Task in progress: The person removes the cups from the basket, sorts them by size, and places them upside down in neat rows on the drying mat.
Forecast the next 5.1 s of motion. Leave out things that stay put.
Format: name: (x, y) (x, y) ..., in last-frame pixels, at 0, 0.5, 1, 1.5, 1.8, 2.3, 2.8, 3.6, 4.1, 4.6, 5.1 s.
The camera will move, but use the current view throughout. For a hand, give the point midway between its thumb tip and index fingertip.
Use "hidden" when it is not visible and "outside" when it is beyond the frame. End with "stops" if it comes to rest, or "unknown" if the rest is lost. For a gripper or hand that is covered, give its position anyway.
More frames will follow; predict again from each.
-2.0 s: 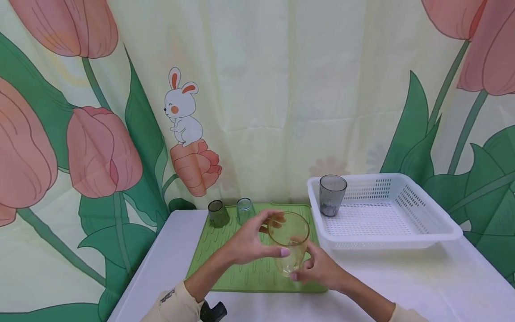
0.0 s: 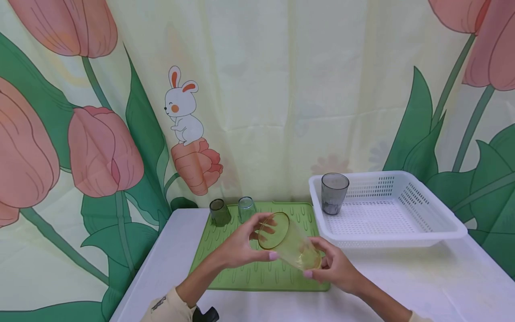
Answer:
tall yellow transparent cup: (289, 242) (292, 241) (294, 238) (293, 238) (293, 237) (291, 238) (288, 241) (280, 242) (278, 241) stops
left hand: (280, 234) (275, 234) (274, 235) (273, 238) (273, 239) (270, 239) (268, 242) (264, 245) (263, 247) (249, 246) (232, 251)
right hand: (307, 258) (315, 250) (319, 241) (320, 234) (321, 235) (318, 236) (315, 240) (308, 236) (304, 234) (300, 232) (294, 231)

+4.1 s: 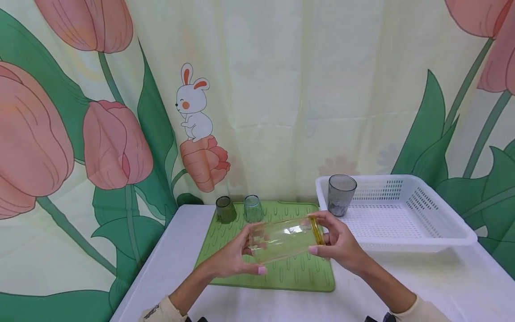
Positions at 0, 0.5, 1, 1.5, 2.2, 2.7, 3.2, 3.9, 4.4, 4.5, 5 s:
tall yellow transparent cup: (285, 240) (283, 240) (282, 240) (282, 240) (279, 240) (273, 236) (264, 233) (253, 229) (245, 229) (244, 228) (238, 225)
left hand: (269, 245) (255, 244) (238, 248) (225, 252) (215, 256) (210, 259) (210, 265) (205, 268) stops
right hand: (311, 234) (307, 232) (301, 230) (298, 229) (290, 227) (280, 222) (270, 219) (255, 213) (246, 212) (244, 211) (237, 207)

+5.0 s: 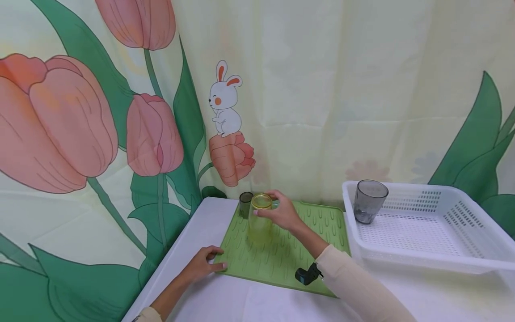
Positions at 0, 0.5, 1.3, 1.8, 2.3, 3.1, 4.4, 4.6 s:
tall yellow transparent cup: (260, 221) (253, 218) (247, 216) (243, 216) (240, 217) stops
right hand: (261, 204) (253, 203) (246, 202) (241, 203) (238, 203) (238, 206) (258, 215) (263, 218)

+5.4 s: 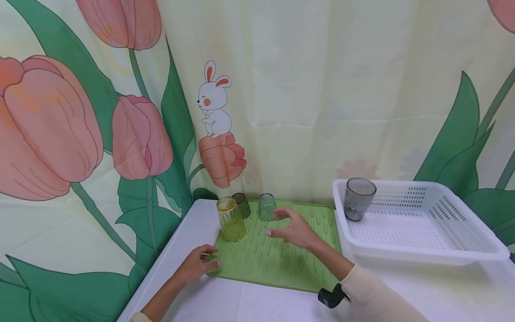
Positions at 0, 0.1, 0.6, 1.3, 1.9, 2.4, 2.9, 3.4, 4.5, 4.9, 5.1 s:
left hand: (221, 259) (222, 259) (230, 254) (250, 246) (271, 238) (284, 226) (295, 217) (305, 216) (309, 216) (310, 212) (311, 209)
right hand: (272, 223) (275, 224) (295, 222) (330, 212) (364, 204) (376, 199) (372, 195) (368, 193) (370, 194) (373, 187) (370, 185)

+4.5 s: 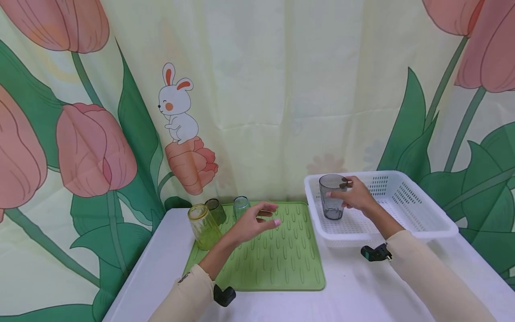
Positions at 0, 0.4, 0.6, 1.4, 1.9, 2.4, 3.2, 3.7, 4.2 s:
tall gray transparent cup: (332, 197) (333, 191) (330, 190) (312, 197) (301, 212) (297, 217) (287, 226) stops
left hand: (282, 215) (283, 211) (283, 208) (289, 194) (295, 198) (296, 205) (290, 209) stops
right hand: (339, 187) (340, 180) (337, 179) (318, 186) (307, 203) (303, 209) (300, 217) (295, 231) (287, 245)

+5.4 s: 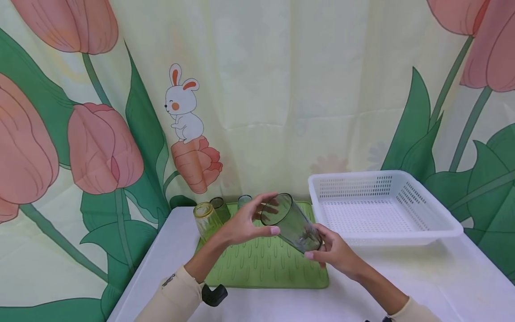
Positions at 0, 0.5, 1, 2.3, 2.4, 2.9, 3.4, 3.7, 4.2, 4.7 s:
tall gray transparent cup: (291, 224) (297, 222) (299, 221) (290, 222) (289, 222) (282, 224) (275, 225) (271, 226) (267, 226) (268, 231)
left hand: (282, 210) (279, 216) (277, 218) (272, 227) (271, 227) (266, 231) (261, 235) (259, 236) (256, 238) (246, 241)
right hand: (308, 243) (319, 233) (324, 225) (318, 215) (317, 214) (307, 214) (298, 212) (295, 210) (286, 210) (276, 214)

